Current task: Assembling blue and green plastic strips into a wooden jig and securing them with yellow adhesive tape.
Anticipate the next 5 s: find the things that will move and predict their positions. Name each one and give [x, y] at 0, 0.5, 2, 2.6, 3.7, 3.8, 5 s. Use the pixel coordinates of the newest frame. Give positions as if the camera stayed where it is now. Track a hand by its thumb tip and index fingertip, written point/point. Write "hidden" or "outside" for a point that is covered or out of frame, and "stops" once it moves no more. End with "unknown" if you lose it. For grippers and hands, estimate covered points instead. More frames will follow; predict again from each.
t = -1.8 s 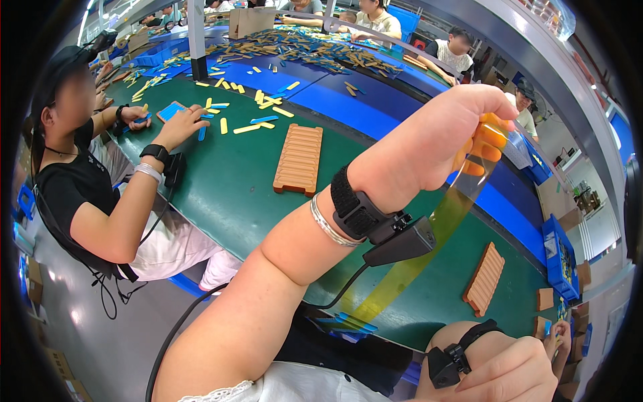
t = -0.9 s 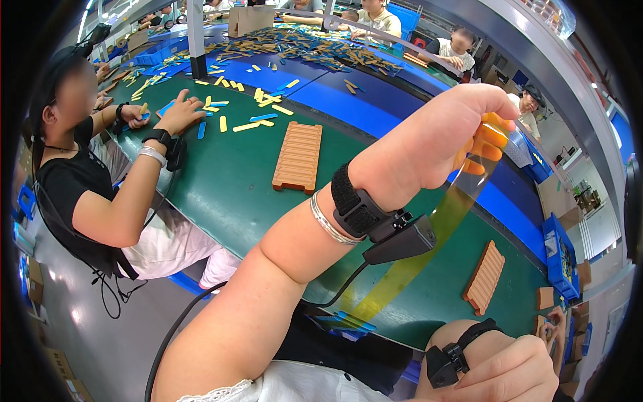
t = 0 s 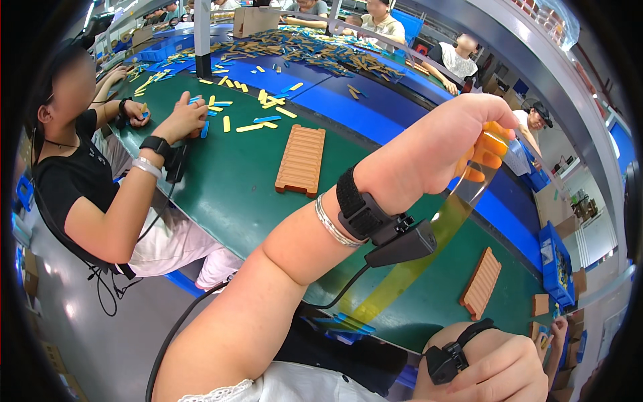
yellow adhesive tape strip: [453, 216] [453, 218] [453, 225] [441, 201] [452, 209] [452, 208] [452, 199]
left hand: [511, 119]/[510, 133] [512, 121]/[512, 136] [519, 129]/[514, 145] [463, 78]/[497, 112] [484, 110]/[503, 103] [484, 110]/[503, 103] [482, 92]/[493, 86]
right hand: outside outside outside [456, 262]/[456, 247] [418, 217]/[415, 208] [418, 217]/[415, 209] [411, 226]/[406, 210]

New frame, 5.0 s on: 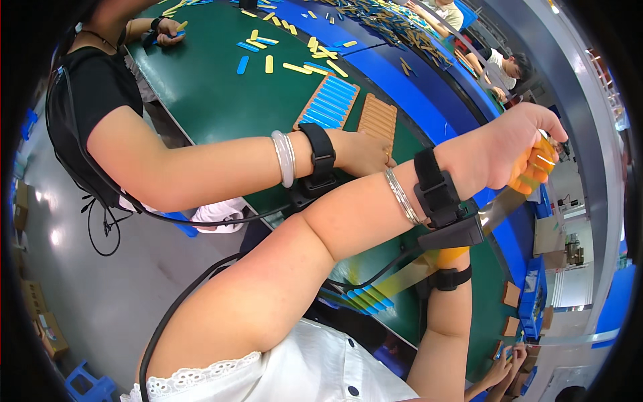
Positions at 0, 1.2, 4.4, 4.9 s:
wooden jig with blue strips: [328, 108] [327, 113] [393, 243] [393, 243]
left hand: [550, 143]/[560, 141] [556, 120]/[556, 139] unknown
right hand: [431, 218]/[430, 201] [339, 112]/[308, 100] [368, 292]/[388, 276] [407, 266]/[399, 269]

